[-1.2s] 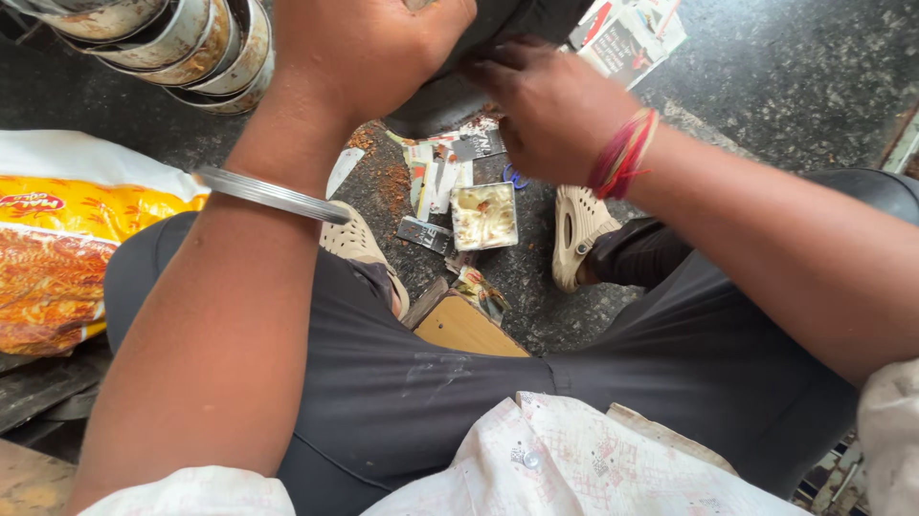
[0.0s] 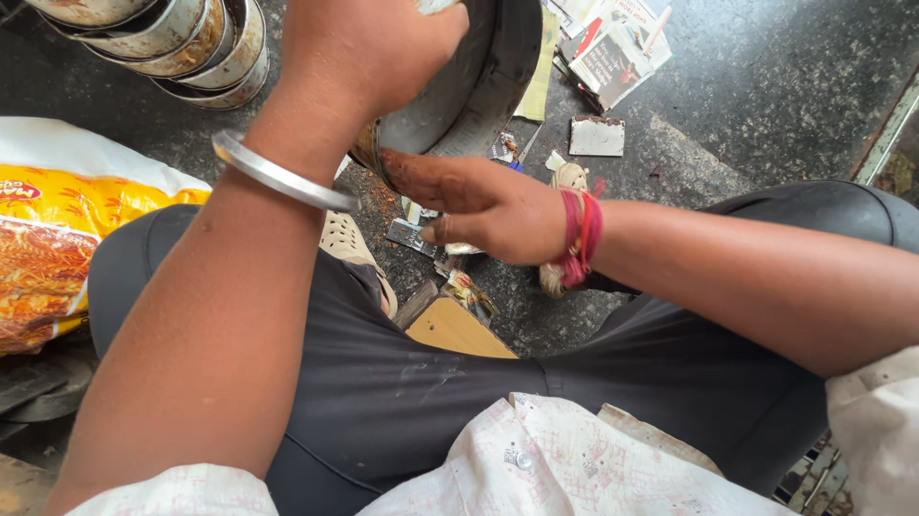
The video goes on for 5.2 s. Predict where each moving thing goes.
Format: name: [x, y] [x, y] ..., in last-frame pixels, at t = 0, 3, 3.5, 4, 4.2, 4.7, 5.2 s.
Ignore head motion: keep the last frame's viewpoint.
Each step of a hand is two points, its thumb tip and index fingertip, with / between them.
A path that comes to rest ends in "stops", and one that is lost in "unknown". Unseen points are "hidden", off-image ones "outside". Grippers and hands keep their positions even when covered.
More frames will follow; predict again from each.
large round metal cake tin: [452, 79] hidden hidden hidden [372, 117] [376, 149] [361, 128]
yellow-green newspaper piece: [541, 69] [541, 69] [541, 69] [541, 69] [541, 69] [541, 69] [513, 88]
right hand: [438, 215]/[384, 187] [443, 222]/[466, 201] [463, 307]/[455, 230] [469, 265]/[449, 185] [465, 200]/[480, 133] [475, 183]/[486, 155] [465, 145]/[480, 108]

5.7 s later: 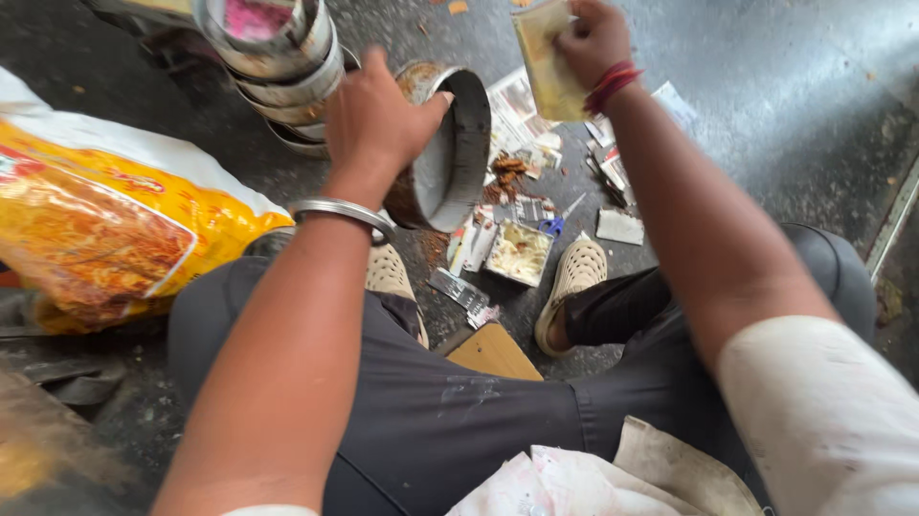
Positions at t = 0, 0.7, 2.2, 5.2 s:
large round metal cake tin: [438, 146] [478, 40] [502, 68] hidden
yellow-green newspaper piece: [554, 60] outside [504, 56] hidden
left hand: [444, 96]/[390, 76] [457, 24]/[424, 24] [448, 18]/[447, 15] unknown
right hand: [546, 19]/outside [473, 124]/[446, 85] [571, 43]/[573, 16] [798, 321]/[789, 310]

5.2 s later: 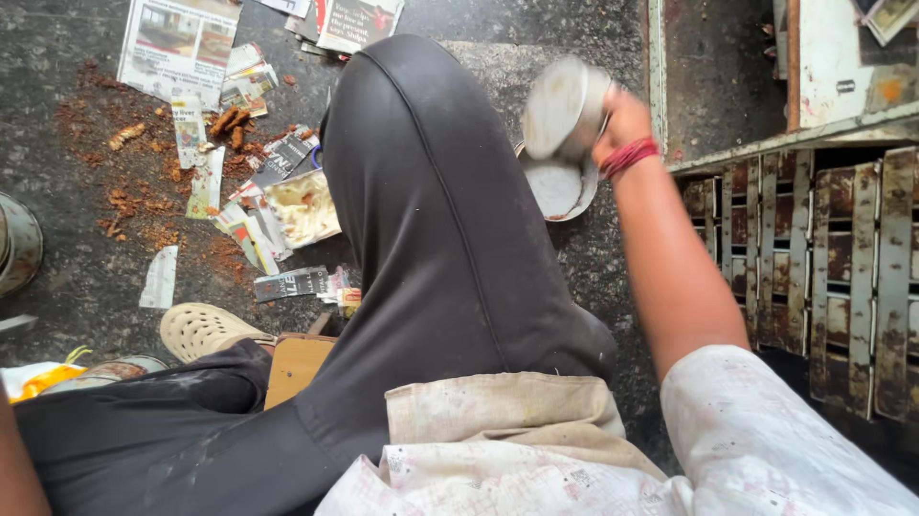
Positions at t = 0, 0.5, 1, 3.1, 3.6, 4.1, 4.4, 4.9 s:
small round metal cake tin: [566, 109] [476, 137] outside hidden outside outside outside outside
right hand: [606, 83]/[594, 75] [521, 119]/[498, 107] outside [265, 200]/[248, 186] unknown

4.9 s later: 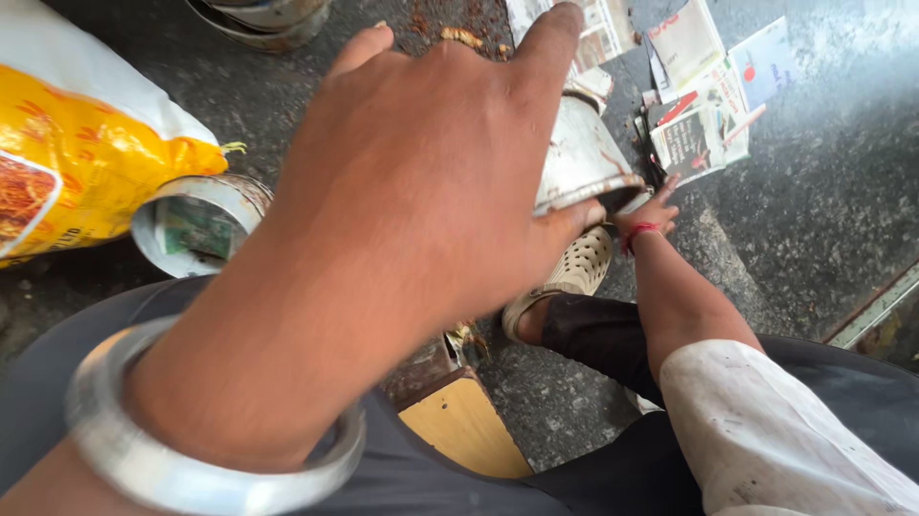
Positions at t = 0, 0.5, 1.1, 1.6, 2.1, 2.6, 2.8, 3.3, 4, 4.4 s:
small round metal cake tin: [582, 158] [594, 83] [619, 117] [685, 128] [690, 93] [674, 106] [659, 127] [681, 82] [681, 109] [675, 111]
flat metal scraper: [636, 201] [734, 164] outside [885, 122] [845, 135] [896, 150] [871, 160] [854, 145] [869, 146] [855, 148]
left hand: [566, 211]/[535, 18] [601, 26]/outside [568, 135]/outside [642, 156]/outside [632, 113]/outside [618, 140]/outside [611, 135]/outside [614, 115]/outside [628, 139]/outside [619, 139]/outside
right hand: [603, 206]/[687, 165] [739, 123]/[721, 100] outside [701, 110]/[705, 95] [726, 90]/[828, 9] [777, 66]/[831, 23] [754, 83]/[804, 33] [772, 67]/[791, 34] [768, 68]/[816, 28] [761, 72]/[807, 28]

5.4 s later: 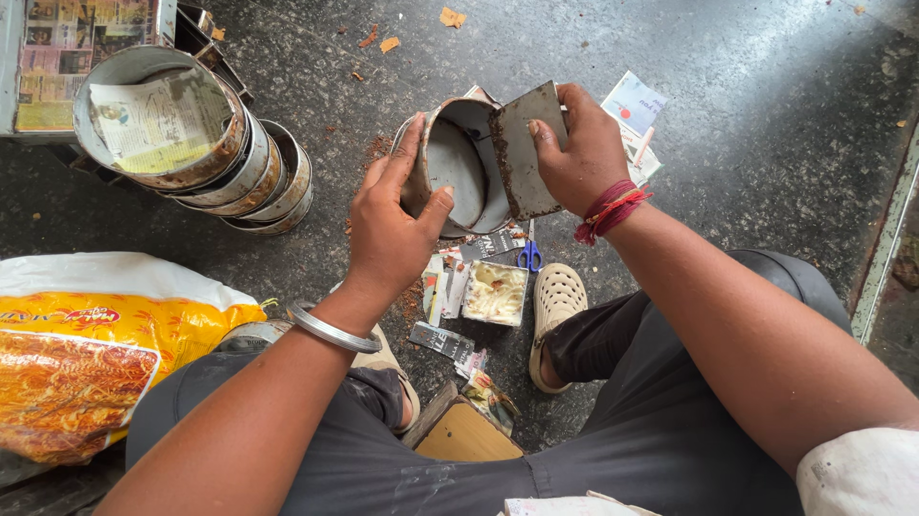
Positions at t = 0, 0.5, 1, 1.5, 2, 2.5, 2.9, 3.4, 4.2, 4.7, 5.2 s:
small round metal cake tin: [459, 166] [491, 220] [463, 174] [472, 184] [473, 198] [476, 213] [477, 224] [464, 214] [468, 216] [488, 275] [469, 225]
flat metal scraper: [533, 151] [544, 134] [533, 155] [532, 159] [525, 168] [520, 178] [518, 186] [505, 187] [511, 181] [507, 177] [521, 185]
left hand: [447, 197]/[416, 116] [467, 213]/[449, 144] [457, 201]/[422, 122] [463, 208]/[430, 133] [455, 209]/[437, 140] [453, 214]/[450, 157] [445, 217]/[455, 176] [433, 201]/[439, 151] [446, 202]/[442, 158] [459, 230]/[474, 200] [443, 204]/[445, 178]
right hand: [536, 126]/[549, 103] [551, 108]/[560, 87] [539, 123]/[547, 104] [536, 128]/[541, 110] [530, 137]/[538, 111] [524, 151]/[525, 127] [516, 165]/[514, 139] [509, 165]/[512, 138] [512, 150]/[520, 130] [512, 146]/[515, 123] [507, 152]/[515, 129]

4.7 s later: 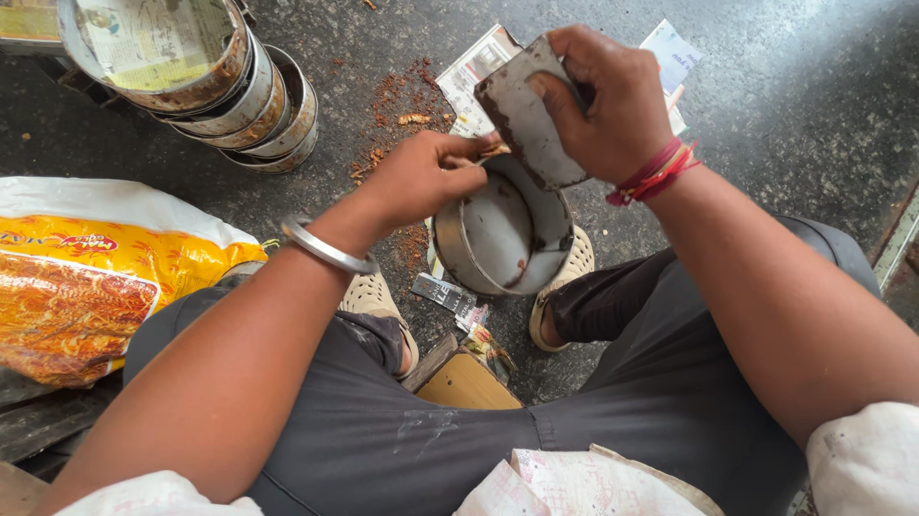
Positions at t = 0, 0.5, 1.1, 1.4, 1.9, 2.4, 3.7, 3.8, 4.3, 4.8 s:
small round metal cake tin: [501, 224] [485, 168] [446, 118] [439, 131] [452, 170] [450, 169] [428, 114] [436, 106] [457, 120] [453, 120]
flat metal scraper: [533, 115] [545, 128] [585, 81] [546, 100] [518, 141] [523, 136] [539, 116] [540, 108] [500, 125] [492, 124]
left hand: [475, 172]/[492, 143] [460, 142]/[462, 115] [398, 124]/[426, 24] [399, 106]/[408, 3] [450, 151]/[446, 18] [439, 147]/[440, 26] [407, 80]/[369, 69] [412, 66]/[378, 72] [435, 74]/[410, 72] [447, 81]/[406, 76]
right hand: [542, 79]/[549, 52] [533, 89]/[545, 63] [593, 31]/[592, 26] [564, 48]/[555, 45] [508, 108]/[528, 73] [491, 131]/[513, 76] [549, 54]/[539, 58] [553, 45]/[544, 49] [525, 76]/[528, 66] [502, 110]/[501, 65]

